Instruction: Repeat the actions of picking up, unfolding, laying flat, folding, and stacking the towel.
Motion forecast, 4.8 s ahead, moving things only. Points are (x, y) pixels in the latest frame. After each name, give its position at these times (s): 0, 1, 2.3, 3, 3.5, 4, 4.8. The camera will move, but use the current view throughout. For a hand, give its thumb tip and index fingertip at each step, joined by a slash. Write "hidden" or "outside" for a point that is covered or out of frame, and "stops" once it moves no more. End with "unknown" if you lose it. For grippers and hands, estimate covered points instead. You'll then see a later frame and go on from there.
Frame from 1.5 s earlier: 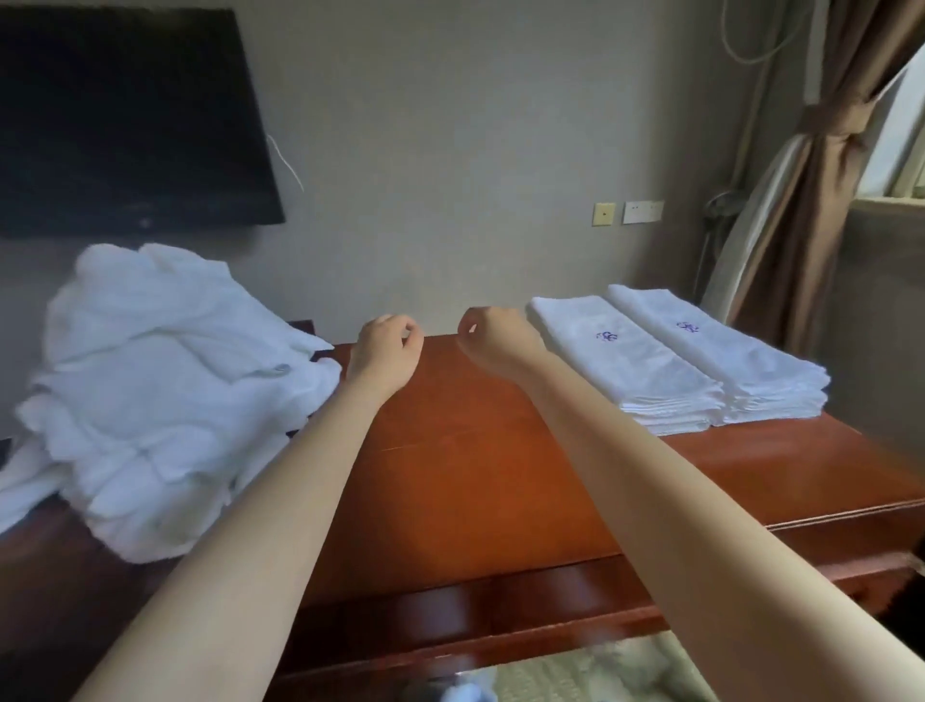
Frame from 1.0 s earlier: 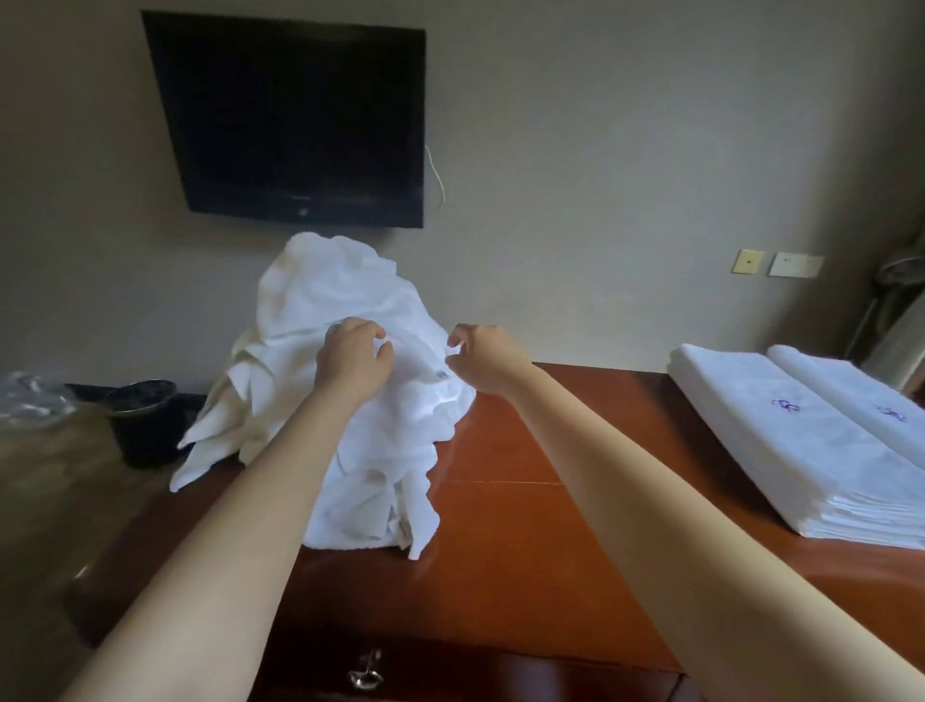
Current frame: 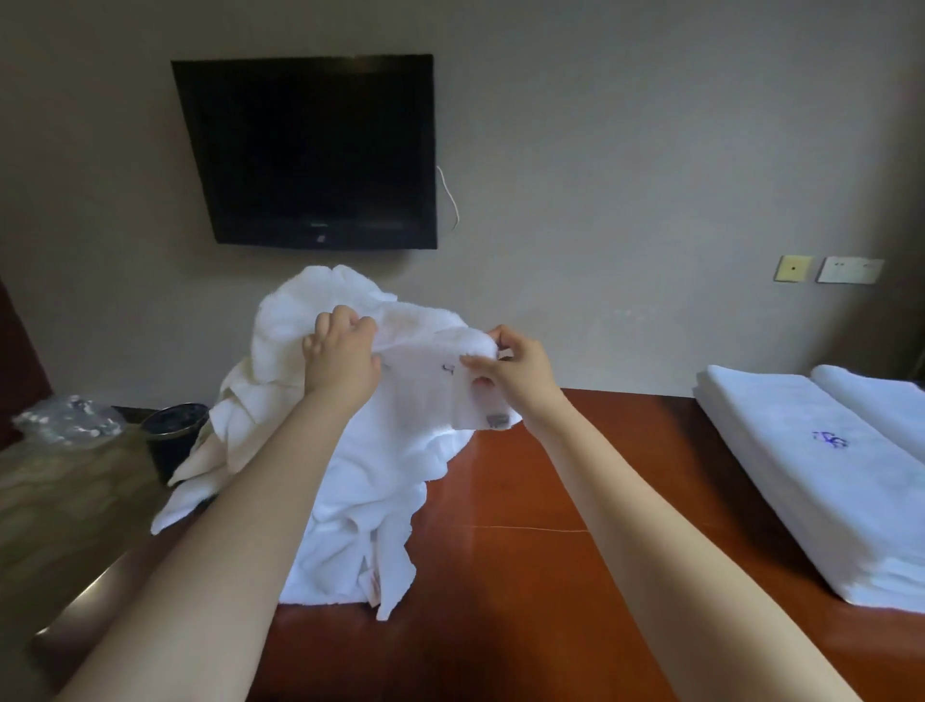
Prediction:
white towel with red flower logo: (426, 369) (628, 556) (639, 556) (678, 582) (679, 589) (697, 591) (682, 613)
left hand: (366, 352)/(369, 331) (719, 674)/(666, 641) (535, 551)/(531, 550) (558, 579)/(532, 567) (626, 421)/(619, 416) (617, 556)/(581, 530) (516, 573)/(515, 555)
right hand: (462, 358)/(482, 361) (836, 684)/(827, 676) (574, 605)/(578, 553) (668, 614)/(682, 593) (632, 488)/(643, 460) (742, 500)/(754, 491) (671, 566)/(674, 555)

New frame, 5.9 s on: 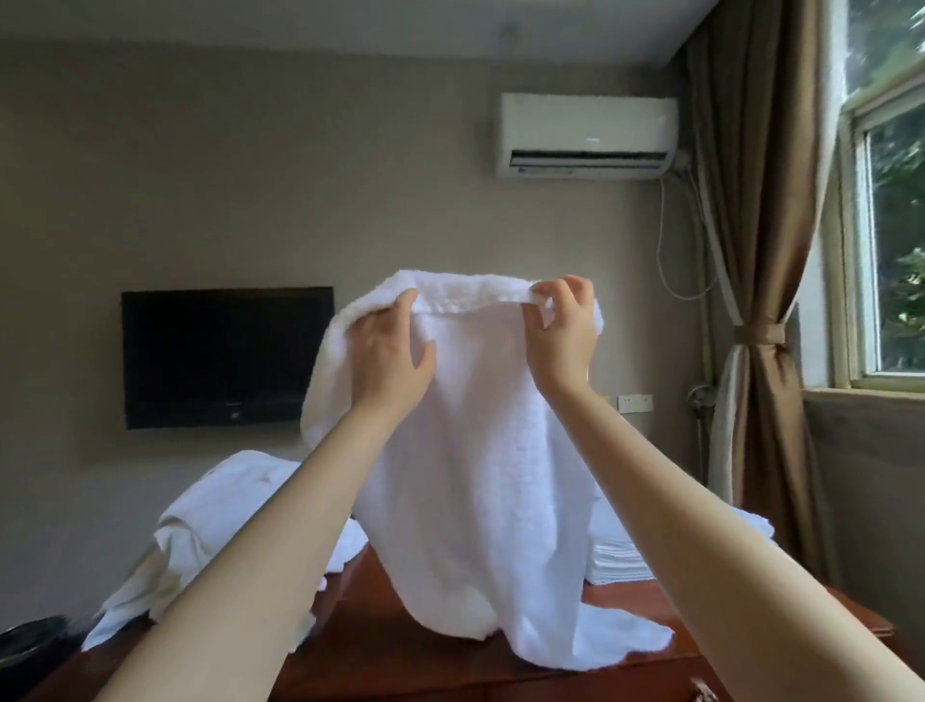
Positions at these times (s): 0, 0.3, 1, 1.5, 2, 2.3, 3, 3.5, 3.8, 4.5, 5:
white towel with red flower logo: (477, 463) (488, 454) (470, 581) (470, 582) (464, 661) (460, 662) (462, 654) (454, 642) (466, 596) (464, 584) (469, 644)
left hand: (428, 342)/(404, 300) (430, 300)/(410, 244) (426, 467)/(427, 416) (432, 464)/(432, 428) (426, 529)/(416, 496) (425, 525)/(419, 533) (406, 519)/(399, 509) (393, 500)/(391, 501) (395, 462)/(394, 463) (393, 461)/(398, 450) (391, 504)/(395, 505)
right hand: (535, 309)/(532, 301) (546, 251)/(546, 246) (521, 423)/(519, 418) (503, 438)/(503, 428) (491, 518)/(490, 500) (477, 521)/(477, 521) (494, 508)/(500, 503) (501, 492)/(505, 495) (509, 448)/(512, 452) (510, 446)/(510, 447) (521, 493)/(522, 492)

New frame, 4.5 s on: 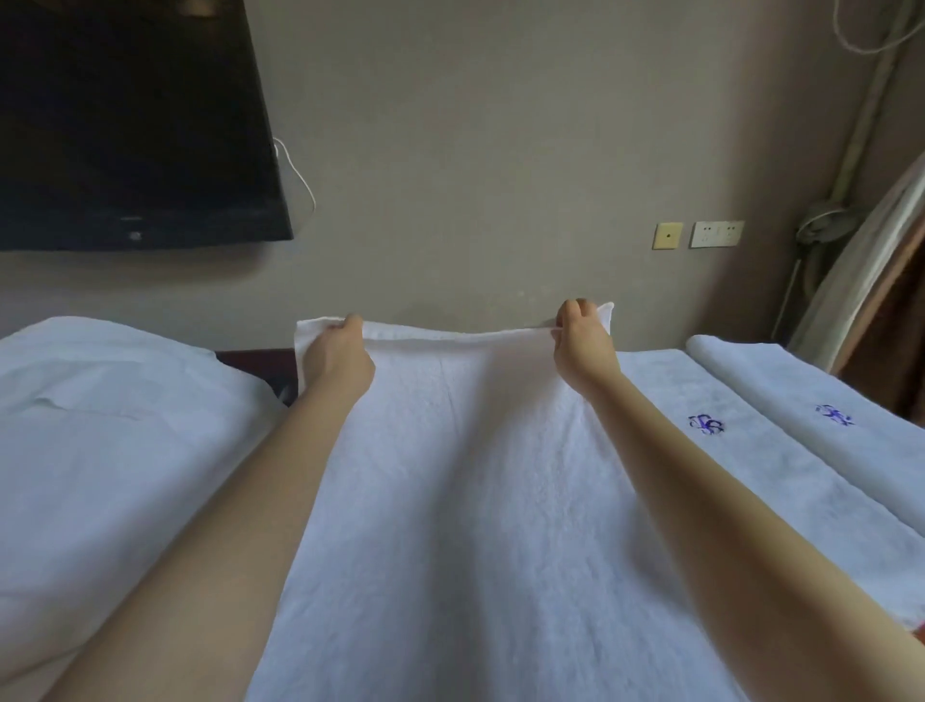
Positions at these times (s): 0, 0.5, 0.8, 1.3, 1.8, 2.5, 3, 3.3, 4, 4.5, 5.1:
white towel with red flower logo: (470, 514) (475, 596) (480, 635) (477, 667) (482, 664) (474, 647) (474, 647) (474, 647) (474, 647) (474, 647) (477, 610)
left hand: (343, 351)/(354, 326) (336, 439)/(345, 437) (338, 531)/(344, 530) (329, 562)/(330, 562) (420, 531)/(423, 512) (426, 530)/(414, 495) (411, 512)/(423, 481) (373, 537)/(352, 504) (421, 497)/(414, 465) (411, 480)/(398, 453) (373, 460)/(362, 449)
right hand: (564, 327)/(564, 327) (585, 425)/(585, 420) (606, 534)/(605, 532) (615, 535)/(620, 536) (592, 559)/(588, 551) (539, 529)/(552, 495) (489, 505)/(486, 472) (452, 534)/(455, 509) (506, 480)/(519, 452) (527, 468)/(543, 444) (535, 455)/(553, 450)

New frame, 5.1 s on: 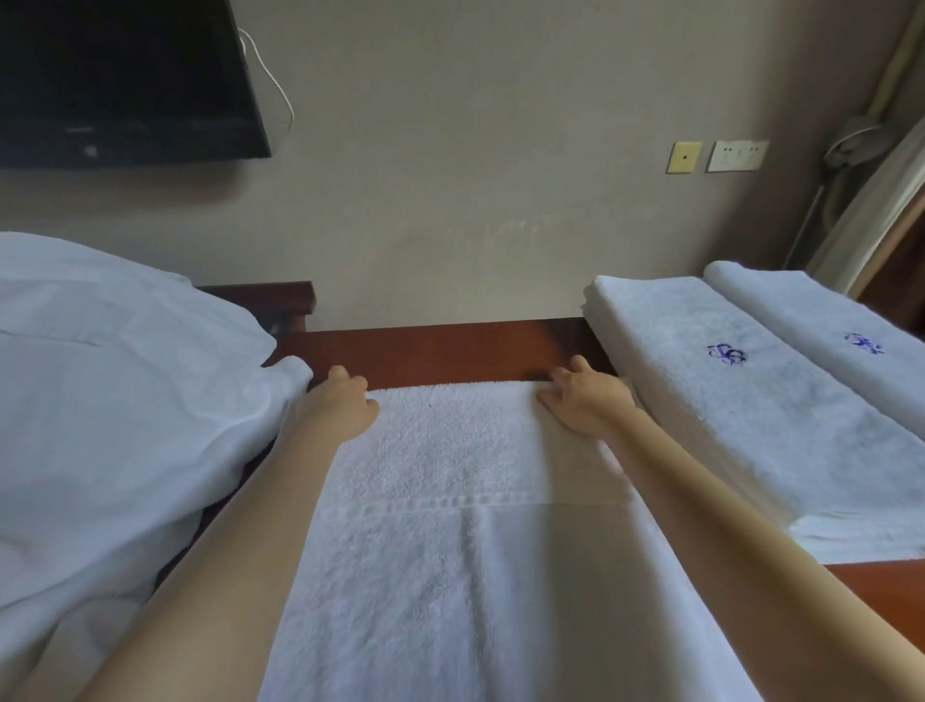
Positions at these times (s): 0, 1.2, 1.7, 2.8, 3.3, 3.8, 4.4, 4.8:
white towel with red flower logo: (477, 536) (474, 547) (472, 624) (483, 663) stops
left hand: (369, 393)/(356, 382) (292, 352)/(281, 362) (288, 560)/(279, 557) (395, 536)/(387, 486) (413, 523)/(412, 482) (339, 569)/(286, 531) (424, 474)/(405, 436) (411, 473)/(390, 440)
right hand: (540, 387)/(559, 382) (601, 330)/(617, 328) (646, 535)/(663, 525) (553, 543)/(567, 501) (496, 528)/(503, 469) (463, 543)/(469, 495) (508, 466)/(517, 429) (529, 458)/(533, 421)

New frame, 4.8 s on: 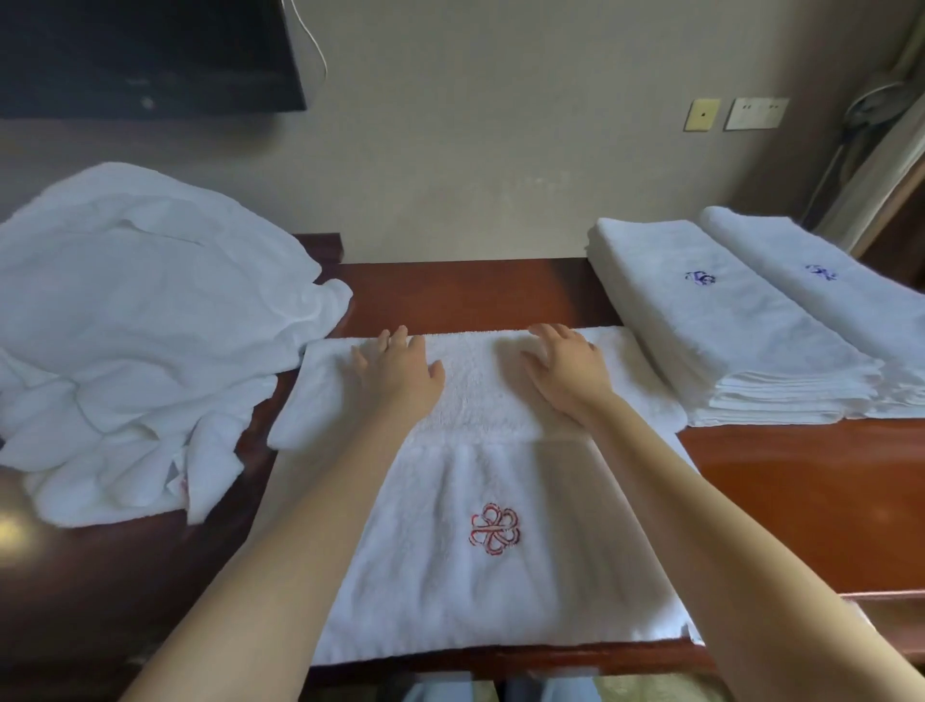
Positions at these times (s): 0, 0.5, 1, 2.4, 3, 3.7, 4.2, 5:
white towel with red flower logo: (484, 478) (484, 478) (487, 469) (480, 391) (468, 394) (476, 388) (479, 383) (466, 384)
left hand: (434, 357)/(417, 336) (441, 466)/(435, 467) (461, 635)/(443, 546) (383, 334)/(387, 341) (516, 361)/(511, 338) (465, 326)/(461, 333) (459, 334)/(467, 328) (380, 369)/(363, 348)
right hand: (526, 348)/(532, 324) (520, 457)/(521, 426) (550, 643)/(541, 551) (564, 326)/(550, 328) (579, 333)/(573, 318) (591, 321)/(596, 319) (523, 350)/(523, 331) (459, 362)/(451, 348)

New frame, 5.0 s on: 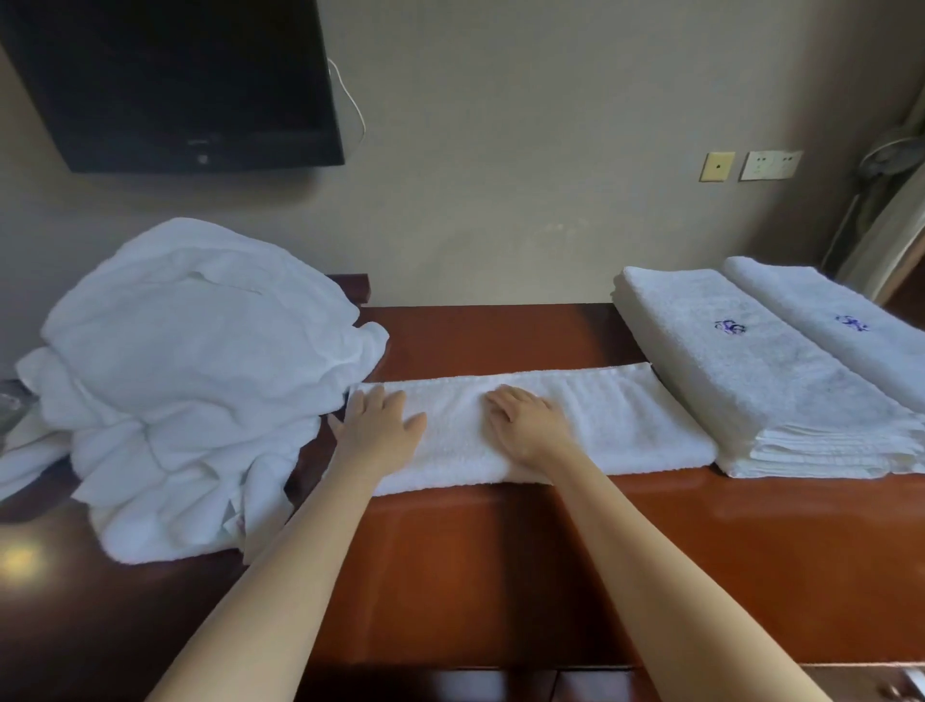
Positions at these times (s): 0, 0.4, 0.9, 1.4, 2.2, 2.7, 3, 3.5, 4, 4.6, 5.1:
white towel with red flower logo: (499, 428) (499, 428) (499, 428) (499, 428) (502, 439) (537, 432) (536, 440) (535, 449) (548, 497) (561, 490) (561, 499)
left hand: (419, 410)/(401, 390) (426, 405)/(417, 383) (453, 420)/(442, 390) (428, 416)/(407, 394) (397, 423)/(403, 407) (502, 455)/(476, 427) (480, 443)/(459, 428) (430, 428)/(445, 364) (414, 428)/(440, 386) (470, 497)/(464, 470) (453, 474)/(472, 424)
right hand: (496, 405)/(487, 391) (490, 408)/(487, 390) (584, 391)/(592, 374) (489, 416)/(488, 385) (513, 425)/(509, 424) (647, 416)/(644, 397) (640, 429)/(647, 394) (642, 470)/(628, 416) (689, 513)/(671, 461) (685, 463)/(684, 410) (691, 521)/(668, 464)

